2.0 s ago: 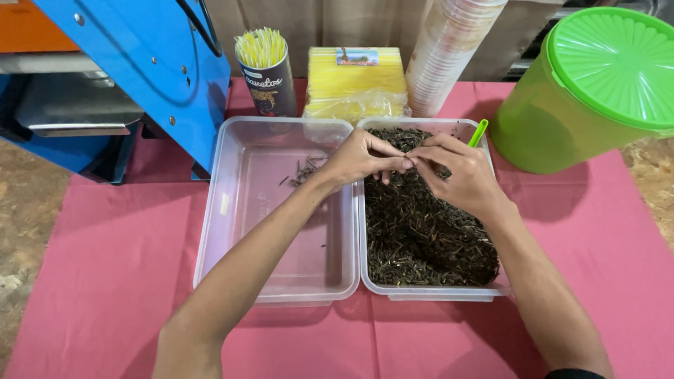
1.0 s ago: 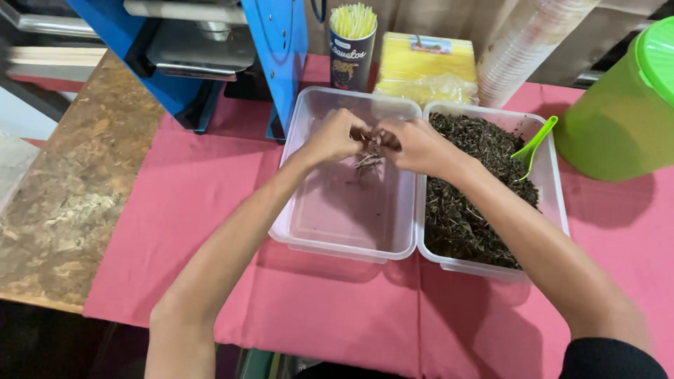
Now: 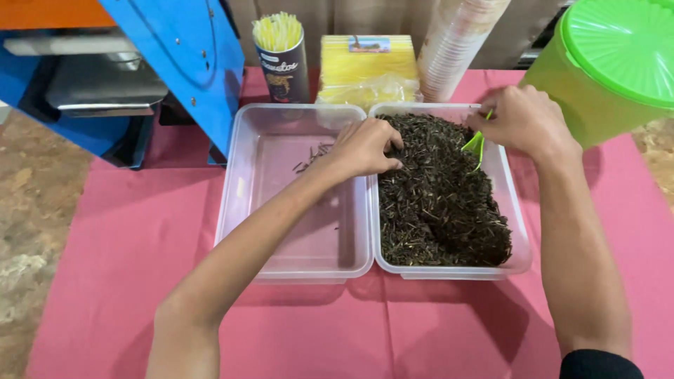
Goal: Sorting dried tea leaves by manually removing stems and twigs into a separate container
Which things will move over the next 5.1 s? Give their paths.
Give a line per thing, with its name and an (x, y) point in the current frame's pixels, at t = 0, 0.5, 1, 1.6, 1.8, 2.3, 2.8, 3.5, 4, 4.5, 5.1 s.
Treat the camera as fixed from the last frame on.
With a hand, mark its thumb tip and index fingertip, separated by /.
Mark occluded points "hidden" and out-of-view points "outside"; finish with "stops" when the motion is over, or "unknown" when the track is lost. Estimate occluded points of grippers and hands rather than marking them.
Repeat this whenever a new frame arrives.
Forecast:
green plastic scoop: (477, 140) (485, 135) (490, 139) (487, 209) (467, 200) (462, 149) (483, 132) (467, 170) (463, 138) (454, 129) (446, 116)
left hand: (401, 166)/(403, 148) (433, 142)/(436, 140) (430, 154)/(433, 144) (423, 156)/(426, 151) (421, 155)/(421, 149) (422, 148)/(422, 147) (427, 147)/(427, 144) (426, 155)/(431, 153) (420, 134)/(421, 130) (410, 128)/(410, 126) (415, 135)/(415, 132)
right hand: (468, 124)/(475, 115) (476, 147)/(497, 137) (490, 124)/(491, 110) (473, 178)/(477, 181) (460, 175)/(453, 162) (476, 127)/(473, 119) (490, 111)/(489, 102) (470, 144)/(463, 138) (465, 118)/(465, 106) (457, 121)/(457, 103) (455, 121)/(452, 117)

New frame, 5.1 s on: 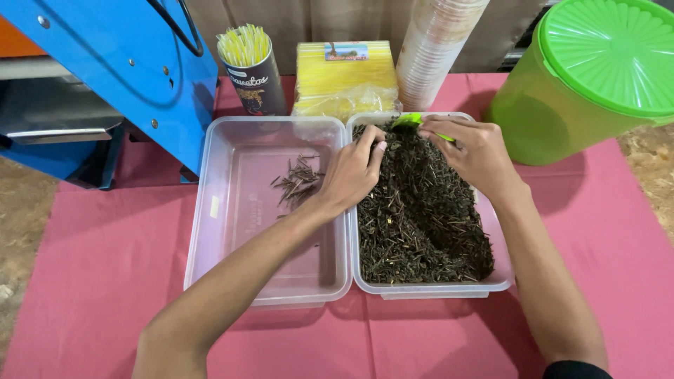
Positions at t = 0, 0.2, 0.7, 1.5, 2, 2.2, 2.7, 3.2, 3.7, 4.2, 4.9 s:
green plastic scoop: (417, 124) (416, 128) (435, 143) (413, 133) (437, 148) (437, 147) (471, 136) (468, 135) (469, 126) stops
left hand: (383, 149)/(384, 146) (389, 153)/(394, 149) (386, 145)/(390, 144) (389, 149)/(392, 146) (390, 151)/(393, 148) (392, 151)/(395, 148) (398, 155)/(398, 150) (390, 156)/(396, 148) (391, 158)/(398, 147) (393, 157)/(398, 152) (393, 157)/(401, 155)
right hand: (423, 134)/(419, 129) (421, 141)/(416, 136) (443, 153)/(434, 145) (441, 139)/(422, 132) (461, 160)/(443, 153) (445, 167)/(433, 156) (479, 126)/(493, 125) (463, 125)/(487, 73) (451, 156)/(442, 135) (418, 202)/(428, 202) (432, 181)/(435, 174)

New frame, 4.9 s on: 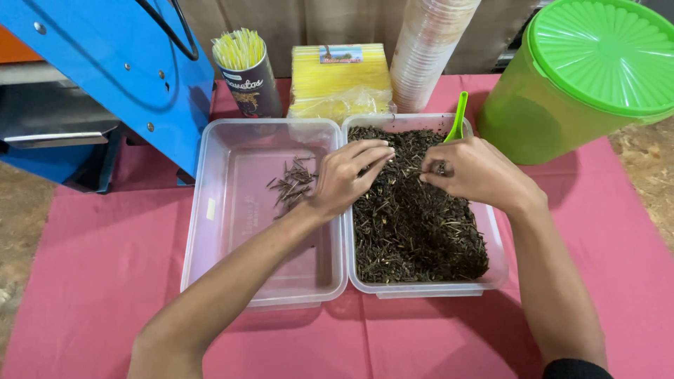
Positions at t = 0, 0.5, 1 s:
small dried tea stem: (419, 174) (413, 153) (403, 157)
right hand: (426, 181)/(428, 174) (427, 163)/(421, 159) (417, 162)/(413, 155)

